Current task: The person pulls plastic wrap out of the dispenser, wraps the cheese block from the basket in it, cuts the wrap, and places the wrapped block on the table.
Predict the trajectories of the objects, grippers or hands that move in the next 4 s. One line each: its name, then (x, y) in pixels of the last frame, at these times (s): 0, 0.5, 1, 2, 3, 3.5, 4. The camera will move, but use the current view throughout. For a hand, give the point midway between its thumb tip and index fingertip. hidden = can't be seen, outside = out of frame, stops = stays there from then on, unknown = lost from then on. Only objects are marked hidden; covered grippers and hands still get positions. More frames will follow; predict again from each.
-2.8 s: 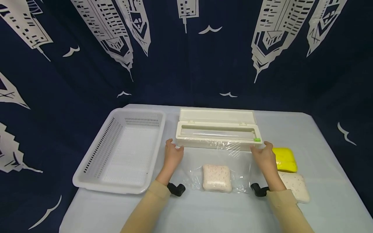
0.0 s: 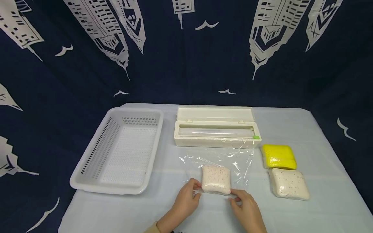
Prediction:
speckled cheese block with a browned side: (216, 180) (217, 175) (217, 159) (215, 153) stops
sheet of clear plastic wrap: (216, 170) (217, 165) (217, 157) (215, 152) stops
left hand: (205, 190) (208, 180) (209, 155) (204, 144) (245, 136) (258, 137) (258, 138)
right hand: (234, 195) (237, 181) (232, 157) (233, 143) (250, 136) (254, 137) (255, 137)

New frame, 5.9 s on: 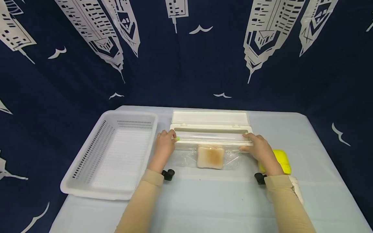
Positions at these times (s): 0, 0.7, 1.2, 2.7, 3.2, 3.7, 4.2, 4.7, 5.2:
speckled cheese block with a browned side: (210, 157) (210, 157) (210, 157) (210, 157) (210, 157) (210, 157) (211, 158) (211, 165) (212, 185)
sheet of clear plastic wrap: (210, 157) (210, 157) (210, 157) (211, 156) (210, 156) (210, 155) (211, 157) (211, 164) (212, 184)
left hand: (182, 139) (178, 141) (189, 146) (208, 146) (209, 147) (203, 147) (199, 151) (202, 157) (201, 173)
right hand: (246, 142) (246, 142) (244, 150) (225, 149) (222, 148) (226, 149) (230, 154) (230, 161) (231, 179)

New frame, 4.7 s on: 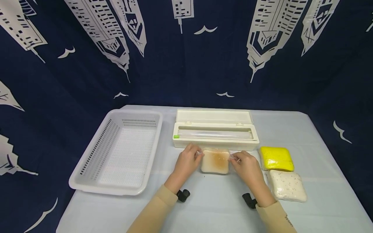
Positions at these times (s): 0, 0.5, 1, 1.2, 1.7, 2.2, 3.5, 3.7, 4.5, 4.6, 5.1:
speckled cheese block with a browned side: (215, 162) (216, 181) stops
sheet of clear plastic wrap: (215, 161) (216, 180) (216, 179) (216, 179) (216, 179) (216, 180) (212, 179) stops
left hand: (206, 154) (206, 170) (195, 162) (197, 170) (199, 173) (199, 172) (200, 172) stops
right hand: (234, 159) (235, 175) (245, 166) (246, 172) (242, 175) (239, 179) (220, 183) (219, 187) (217, 189) (217, 188) (217, 182)

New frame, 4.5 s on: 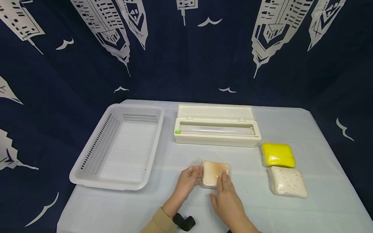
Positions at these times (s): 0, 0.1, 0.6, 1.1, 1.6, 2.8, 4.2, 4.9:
left hand: (204, 168) (204, 168) (204, 168) (200, 166) (223, 179) (213, 166) (209, 164) (209, 174)
right hand: (219, 185) (219, 185) (220, 178) (228, 176) (227, 175) (226, 175) (232, 165) (232, 175)

